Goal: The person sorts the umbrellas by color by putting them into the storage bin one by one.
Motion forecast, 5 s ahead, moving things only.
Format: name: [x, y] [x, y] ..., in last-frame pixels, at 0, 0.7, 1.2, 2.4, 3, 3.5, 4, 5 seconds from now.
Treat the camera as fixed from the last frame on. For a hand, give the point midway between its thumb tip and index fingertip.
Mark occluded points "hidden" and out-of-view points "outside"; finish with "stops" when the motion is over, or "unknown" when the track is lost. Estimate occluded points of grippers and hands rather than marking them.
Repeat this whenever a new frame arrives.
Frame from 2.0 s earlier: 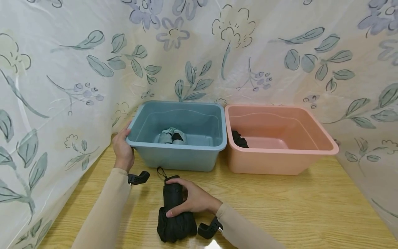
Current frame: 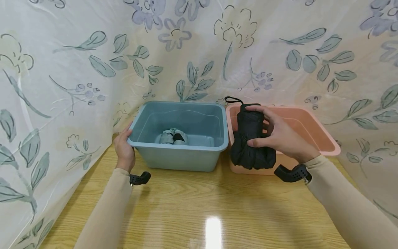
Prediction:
black folded umbrella: [252, 138] [264, 127] [258, 134] [257, 138] [259, 136] [261, 139] [258, 140] [256, 142]
right hand: [248, 124] [259, 113] [251, 127] [251, 134] [253, 131] [257, 138] [253, 139] [253, 126]

